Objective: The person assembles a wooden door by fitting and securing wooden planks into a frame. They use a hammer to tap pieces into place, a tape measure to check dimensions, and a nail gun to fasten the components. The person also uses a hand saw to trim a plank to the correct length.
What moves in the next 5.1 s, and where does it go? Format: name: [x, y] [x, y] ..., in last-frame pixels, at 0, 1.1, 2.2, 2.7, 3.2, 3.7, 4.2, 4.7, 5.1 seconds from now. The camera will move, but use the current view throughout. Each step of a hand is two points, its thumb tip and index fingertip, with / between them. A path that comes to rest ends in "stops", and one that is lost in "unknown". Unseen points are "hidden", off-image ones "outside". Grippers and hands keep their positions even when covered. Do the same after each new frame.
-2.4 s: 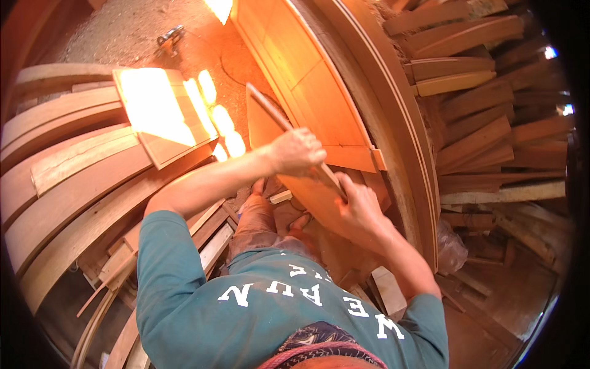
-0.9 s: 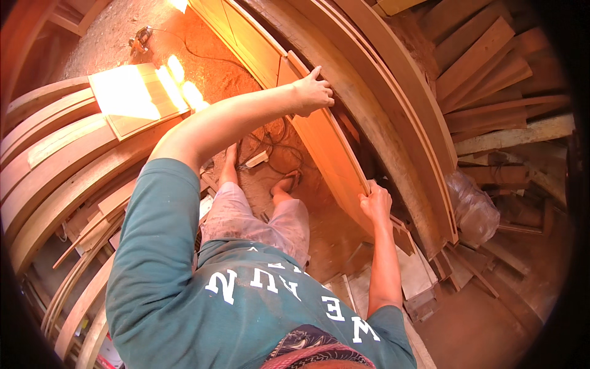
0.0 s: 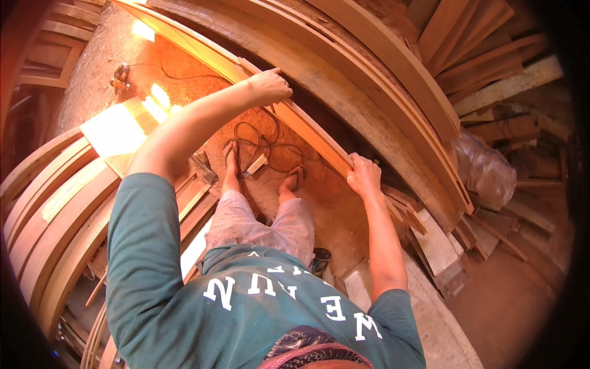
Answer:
wide wooden door panel: [304, 125] [336, 153] [344, 160] [347, 157] [345, 156] [343, 152] [341, 154] [333, 153] [327, 145]
partly assembled wooden door: [226, 66] [264, 75] [280, 85] [281, 85] [278, 82] [305, 94] [294, 91] [263, 84] [260, 82]
wooden door rail with tenon: [404, 210] [404, 210] [411, 224] [405, 223] [406, 220] [410, 215] [408, 214] [408, 212] [401, 211]
left hand: [277, 98]/[280, 96] [384, 195]/[387, 184] [366, 182]/[370, 177] [367, 181]/[373, 174] [366, 179]/[371, 173] [370, 183]/[373, 174] [374, 184]/[375, 176] [365, 178]/[381, 166] [360, 172]/[364, 161]
right hand: [351, 170]/[353, 161] [334, 158]/[341, 152] [417, 228]/[418, 229] [430, 245]/[430, 245] [430, 242]/[432, 243] [406, 213]/[409, 210] [405, 216]/[404, 214] [405, 221]/[419, 215] [362, 256]/[356, 255]

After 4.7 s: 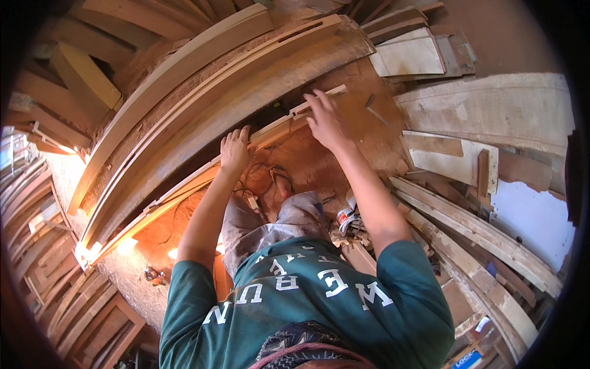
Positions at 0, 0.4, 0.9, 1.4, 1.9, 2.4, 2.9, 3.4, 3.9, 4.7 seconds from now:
partly assembled wooden door: [152, 212] [158, 207] [157, 206] [151, 207] [159, 206] [175, 197] stops
left hand: [254, 146]/[248, 126] [250, 147]/[242, 139] [250, 154]/[240, 149] [247, 150]/[237, 146] [246, 149]/[231, 129] [306, 261]/[304, 264] [295, 246]/[291, 245] [306, 251]/[303, 252] [320, 221]/[315, 224] [383, 187]/[385, 180]
right hand: [312, 116]/[310, 97] [357, 164]/[358, 165] [372, 79]/[370, 86] [342, 81]/[343, 86] [372, 128]/[376, 124] [349, 151]/[347, 150] [350, 155]/[350, 156] [359, 143]/[357, 143] [350, 123]/[350, 125] [338, 113]/[334, 115]

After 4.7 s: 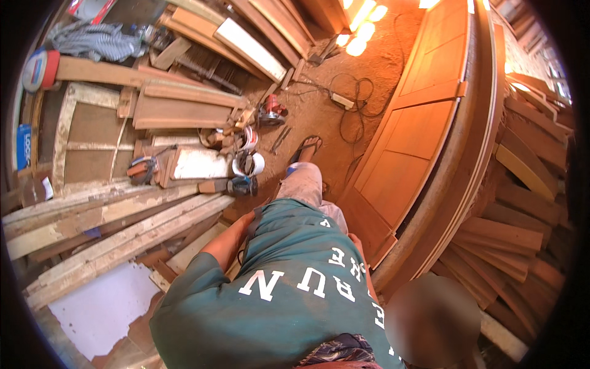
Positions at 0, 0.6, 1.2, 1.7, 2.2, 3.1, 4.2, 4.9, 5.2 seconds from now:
partly assembled wooden door: [424, 92] [424, 92] [424, 92] [424, 92] [424, 92] [443, 80] [442, 77] [435, 79] [438, 88]
wooden door rail with tenon: [367, 224] [367, 224] [367, 224] [367, 224] [367, 224] [372, 244] [368, 225] stops
left hand: [263, 210]/[264, 214] [234, 187]/[231, 186] [317, 137]/[316, 133] [309, 121]/[307, 117] [309, 115]/[308, 112] [411, 182]/[424, 188] [406, 174]/[414, 170] [427, 166]/[436, 163] [427, 172]/[437, 168]
right hand: [343, 240]/[343, 235] [337, 226]/[335, 225] [282, 242]/[283, 239] [304, 223]/[303, 220] [291, 215]/[288, 212] [362, 272]/[356, 278] [318, 184]/[320, 187] [277, 102]/[277, 100] [286, 87]/[288, 84]

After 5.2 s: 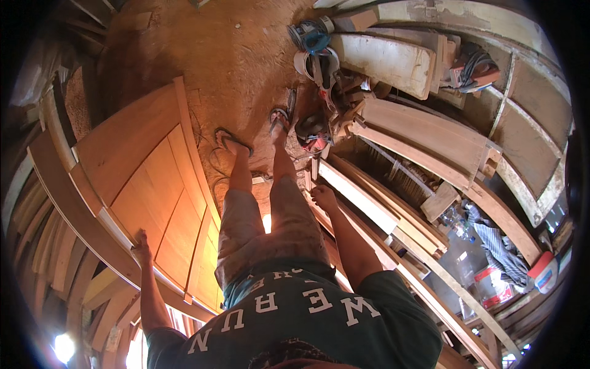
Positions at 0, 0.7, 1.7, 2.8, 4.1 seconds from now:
wide wooden door panel: [157, 203] [146, 189] [145, 186] [161, 204] [158, 226]
partly assembled wooden door: [195, 254] [163, 227] [185, 209] [188, 242] [184, 282]
hatchet-style hammer: [292, 208] [292, 208] [299, 202] [186, 51] [151, 61]
left hand: [144, 231]/[142, 236] [137, 226]/[133, 236] [122, 230]/[109, 231] [151, 229]/[150, 239] [150, 228]/[147, 232]
right hand: [313, 189]/[313, 190] [266, 232]/[263, 234] [295, 202]/[300, 202] [185, 66]/[185, 51] [150, 74]/[147, 70]

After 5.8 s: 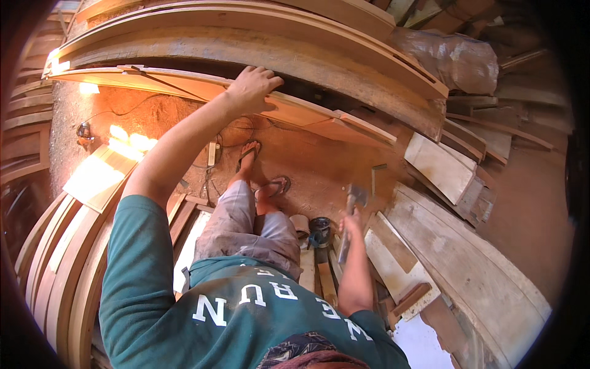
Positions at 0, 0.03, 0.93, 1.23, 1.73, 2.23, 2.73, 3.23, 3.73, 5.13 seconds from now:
wide wooden door panel: [235, 97] [232, 94] [239, 105] [234, 107] [206, 92] stops
partly assembled wooden door: [157, 81] [158, 81] [141, 75] [134, 80] [109, 82] stops
hatchet-style hammer: [350, 214] [345, 224] [402, 178] [394, 171] [404, 177] [423, 127] [428, 126] [418, 95] hidden hidden
left hand: [277, 108]/[281, 86] [282, 111]/[287, 87] [324, 132]/[314, 117] [323, 132]/[314, 117] [307, 120]/[296, 92] [268, 239]/[263, 239] [268, 235]/[273, 234] [281, 230]/[273, 226] [280, 227]/[271, 227] [182, 200]/[189, 200]
right hand: [339, 213]/[345, 210] [336, 219]/[342, 216] [388, 181]/[402, 180] [386, 177]/[397, 172] [393, 181]/[399, 176] [415, 127]/[421, 121] [421, 129]/[424, 117] [423, 105]/[427, 96] [382, 166]/[384, 163] [196, 31]/[186, 6]

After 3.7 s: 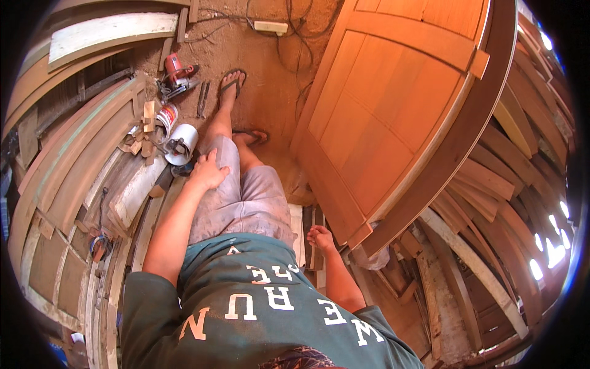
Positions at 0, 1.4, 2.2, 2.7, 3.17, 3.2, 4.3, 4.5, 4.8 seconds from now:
long grooved plank with mortises: [484, 101] [484, 101] [472, 44] [481, 34] [486, 27] [488, 29] hidden hidden [533, 47]
left hand: [228, 170]/[211, 149] [251, 31]/[242, 33] [490, 61]/[473, 50] [488, 76]/[469, 66] [486, 66]/[479, 64] [488, 66]/[481, 64] unknown
right hand: [312, 229]/[311, 228] [461, 142]/[480, 147] [438, 153]/[440, 150] [434, 149]/[444, 147] [457, 143]/[446, 143] [459, 144]/[446, 144] [531, 172]/[533, 185] [531, 168]/[535, 179] [521, 165]/[523, 176]

